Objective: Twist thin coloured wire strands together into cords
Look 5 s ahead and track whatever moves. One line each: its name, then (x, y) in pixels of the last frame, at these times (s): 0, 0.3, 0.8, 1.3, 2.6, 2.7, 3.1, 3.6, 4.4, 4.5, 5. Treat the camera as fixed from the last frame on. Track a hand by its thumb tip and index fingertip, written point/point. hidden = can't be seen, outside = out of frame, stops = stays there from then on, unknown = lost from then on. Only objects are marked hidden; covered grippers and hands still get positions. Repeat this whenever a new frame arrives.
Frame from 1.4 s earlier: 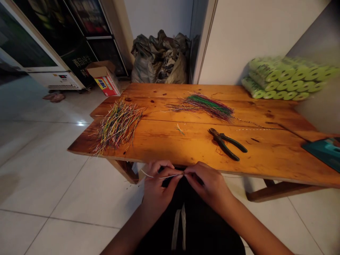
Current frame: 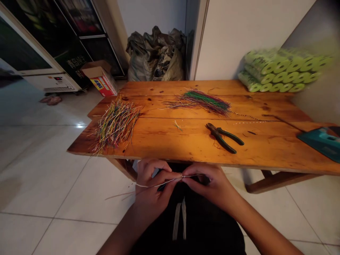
white and orange wire strands: (167, 181) (168, 184) (165, 194) (167, 172) hidden hidden hidden hidden hidden hidden hidden
left hand: (174, 176)/(180, 174) (175, 175)/(180, 175) (171, 176)/(178, 177) (173, 170)/(176, 169) (129, 133)/(128, 135) (131, 133)/(129, 134) (130, 135)/(128, 135) (126, 131)/(126, 133) unknown
right hand: (184, 178)/(181, 177) (186, 175)/(182, 168) (186, 172)/(185, 184) (189, 172)/(181, 170) unknown

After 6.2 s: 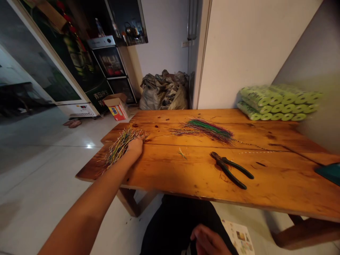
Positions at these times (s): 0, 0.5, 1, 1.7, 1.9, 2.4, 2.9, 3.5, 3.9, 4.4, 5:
thin reddish wire strands: hidden hidden hidden (208, 191) (208, 198) (198, 196) (195, 197) (196, 197) (195, 197) (195, 197) (200, 196)
left hand: (143, 144)/(140, 141) (187, 165)/(186, 170) (190, 176)/(192, 183) (195, 169)/(204, 170) (201, 174)/(209, 175) (180, 168)/(184, 166) (178, 166)/(181, 165) (182, 170)/(183, 168) (180, 169)/(182, 169) (177, 168)/(182, 167) (203, 186)/(211, 184)
right hand: (196, 226)/(192, 241) (199, 142)/(200, 141) (197, 140)/(198, 136) (212, 192)/(213, 197) (214, 207)/(215, 214) (206, 196)/(207, 208) (191, 140)/(192, 137) (204, 143)/(206, 141) (204, 144)/(206, 142) (204, 143)/(205, 140) (230, 174)/(233, 174)

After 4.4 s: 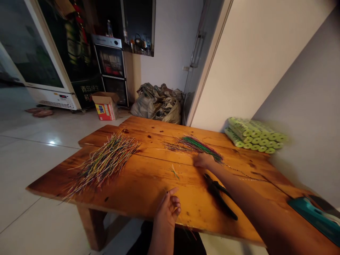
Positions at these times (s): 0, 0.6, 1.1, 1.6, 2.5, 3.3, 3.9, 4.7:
thin reddish wire strands: (189, 228) (194, 227) (198, 225) (210, 251) outside outside outside outside
left hand: (172, 189)/(175, 188) (197, 215)/(206, 212) (203, 234)/(212, 227) (201, 233)/(210, 226) (198, 244)/(206, 239) (192, 238)/(195, 230) (195, 219)/(202, 214) (205, 234)/(211, 240)
right hand: (196, 162)/(198, 160) (223, 201)/(227, 202) (230, 246)/(235, 245) (216, 254)/outside (222, 238)/(215, 228) (216, 236)/(209, 230) (203, 237)/(198, 233) (205, 224)/(205, 234)

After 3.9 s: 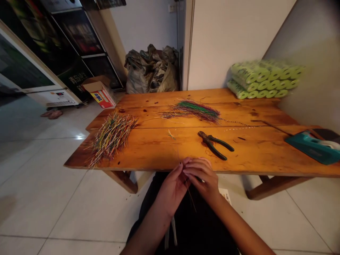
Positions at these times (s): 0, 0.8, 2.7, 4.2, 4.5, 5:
thin reddish wire strands: (189, 190) (189, 181) hidden (210, 150) (209, 150) (208, 148)
left hand: (182, 163)/(188, 159) (187, 170)/(193, 173) (178, 147)/(177, 153) (190, 138)/(188, 139) (190, 141)/(189, 143) (188, 141)/(188, 142)
right hand: (188, 173)/(183, 170) (187, 164)/(187, 170) (251, 109)/(251, 116) (231, 160)/(224, 158) (230, 162)/(224, 159) (230, 157)/(226, 162)

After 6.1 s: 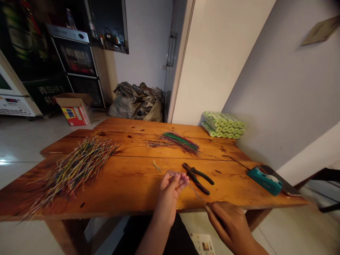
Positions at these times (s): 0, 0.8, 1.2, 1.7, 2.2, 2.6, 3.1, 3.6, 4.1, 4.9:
thin reddish wire strands: (195, 193) (184, 187) (183, 181) (174, 190) (151, 183) (157, 182) (165, 184) (170, 187) (180, 202) (188, 202)
left hand: (181, 173)/(178, 176) (184, 180)/(181, 183) (175, 176)/(170, 177) (171, 179)/(171, 183) (141, 169)/(140, 166) (146, 170)/(146, 167) (157, 170)/(157, 169) (162, 173)/(162, 171) (178, 189)/(180, 192) (187, 193)/(188, 192)
right hand: (208, 211)/(207, 217) (185, 185)/(182, 191) (188, 189)/(189, 195) (184, 187)/(174, 195) (160, 182)/(160, 174) (178, 200)/(178, 191) (179, 204)/(175, 188) (183, 211)/(176, 206) (190, 205)/(184, 201) (192, 193)/(190, 195)

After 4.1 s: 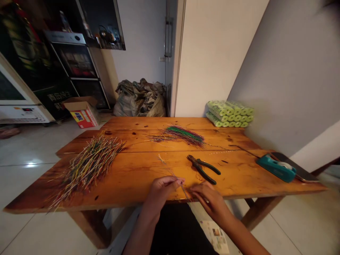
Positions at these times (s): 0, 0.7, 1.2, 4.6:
thin reddish wire strands: (185, 192) (192, 191) (171, 207) hidden
left hand: (182, 180)/(184, 182) (191, 183)/(193, 182) unknown
right hand: (196, 195)/(190, 191) (197, 183)/(195, 186) (177, 201)/(176, 209) unknown

